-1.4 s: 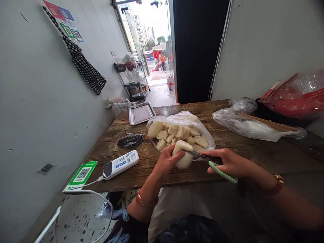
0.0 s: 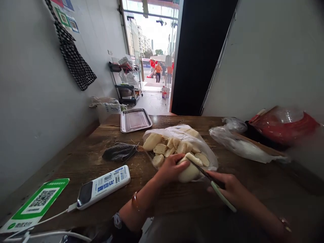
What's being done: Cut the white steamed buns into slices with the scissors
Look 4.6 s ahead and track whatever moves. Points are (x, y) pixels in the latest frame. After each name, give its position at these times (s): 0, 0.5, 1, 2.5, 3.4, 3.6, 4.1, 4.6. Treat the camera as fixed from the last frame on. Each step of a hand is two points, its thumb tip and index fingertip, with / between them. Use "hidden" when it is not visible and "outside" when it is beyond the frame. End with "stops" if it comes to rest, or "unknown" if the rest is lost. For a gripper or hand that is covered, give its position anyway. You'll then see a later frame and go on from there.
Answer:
left hand: (192, 164)/(192, 165) (191, 164)/(192, 165) (189, 158)/(187, 163) (187, 162)/(185, 152) (190, 163)/(185, 151) (189, 162)/(185, 152) (188, 160)/(188, 155) (193, 166)/(190, 159)
right hand: (208, 190)/(201, 173) (205, 190)/(199, 167) (201, 181)/(197, 172) (215, 200)/(204, 163) (211, 186)/(205, 170) (211, 186)/(205, 170) (213, 194)/(202, 163) (208, 189)/(201, 165)

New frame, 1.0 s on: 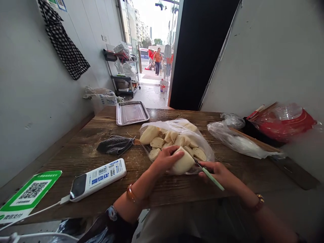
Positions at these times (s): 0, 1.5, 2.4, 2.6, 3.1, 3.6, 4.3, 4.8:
left hand: (186, 151)/(185, 156) (185, 156)/(183, 145) (187, 156)/(183, 145) (187, 156)/(183, 145) (185, 154)/(186, 148) (190, 159)/(187, 153) (185, 152)/(189, 149) (188, 156)/(189, 153)
right hand: (198, 174)/(194, 165) (210, 192)/(201, 156) (208, 179)/(202, 163) (208, 179)/(202, 164) (209, 187)/(199, 156) (204, 181)/(198, 159) (208, 185)/(201, 160) (202, 182)/(197, 159)

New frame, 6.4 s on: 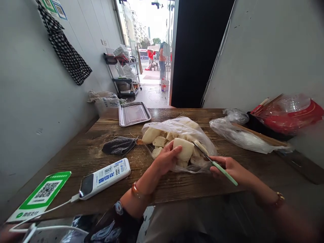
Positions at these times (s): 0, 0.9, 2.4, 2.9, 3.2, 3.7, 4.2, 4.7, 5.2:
steamed bun slice: hidden (196, 186) (200, 149) stops
right hand: (208, 168)/(203, 158) (206, 186)/(206, 169) (207, 144)/(214, 134) (210, 131)/(216, 124) (210, 163)/(213, 148) (208, 179)/(204, 154) (209, 184)/(203, 154) (208, 182)/(201, 154) (208, 182)/(200, 155)

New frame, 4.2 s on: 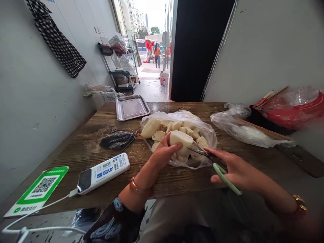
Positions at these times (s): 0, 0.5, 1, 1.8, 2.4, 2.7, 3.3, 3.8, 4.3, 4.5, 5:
left hand: (183, 145)/(181, 136) (185, 146)/(183, 137) (186, 146)/(183, 135) (182, 144)/(187, 139) (189, 148)/(189, 145) (189, 148)/(189, 145) (184, 145)/(188, 143) (189, 147)/(189, 145) (188, 146)/(189, 144) (185, 145)/(188, 141) (188, 147)/(188, 145)
right hand: (210, 178)/(204, 148) (209, 176)/(202, 148) (209, 176)/(201, 149) (211, 168)/(207, 152) (211, 175)/(202, 149) (208, 170)/(202, 150) (209, 168)/(204, 150) (206, 171)/(200, 147) (208, 165)/(203, 153) (208, 165)/(203, 150) (201, 166)/(198, 148)

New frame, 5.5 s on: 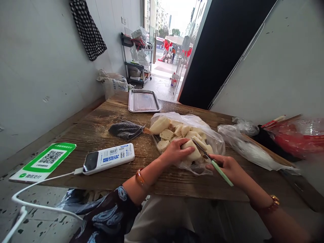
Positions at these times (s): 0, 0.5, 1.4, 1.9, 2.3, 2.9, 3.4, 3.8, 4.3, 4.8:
left hand: (197, 149)/(194, 149) (185, 134)/(188, 136) (195, 146)/(193, 134) (196, 147)/(194, 134) (196, 147)/(194, 135) (191, 142)/(194, 140) (192, 142)/(193, 141) (195, 145)/(196, 143) (194, 145)/(195, 143) (197, 147)/(196, 146)
right hand: (205, 166)/(202, 159) (213, 161)/(213, 152) (217, 181)/(212, 153) (215, 182)/(209, 152) (215, 176)/(209, 156) (215, 172)/(211, 156) (214, 178)/(208, 154) (208, 175)/(205, 151) (213, 171)/(208, 159) (208, 174)/(204, 152)

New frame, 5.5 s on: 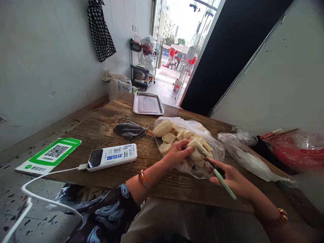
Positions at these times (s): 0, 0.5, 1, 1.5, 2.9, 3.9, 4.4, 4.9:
left hand: (197, 148)/(195, 148) (197, 151)/(194, 152) (193, 144)/(195, 142) (193, 145)/(192, 139) (196, 148)/(194, 146) (194, 145)/(193, 145) (196, 146)/(194, 147) (196, 147)/(194, 148)
right hand: (208, 178)/(204, 160) (205, 171)/(203, 160) (210, 166)/(206, 158) (214, 183)/(211, 160) (209, 182)/(206, 160) (209, 180)/(208, 163) (207, 181)/(203, 160) (202, 178)/(200, 158)

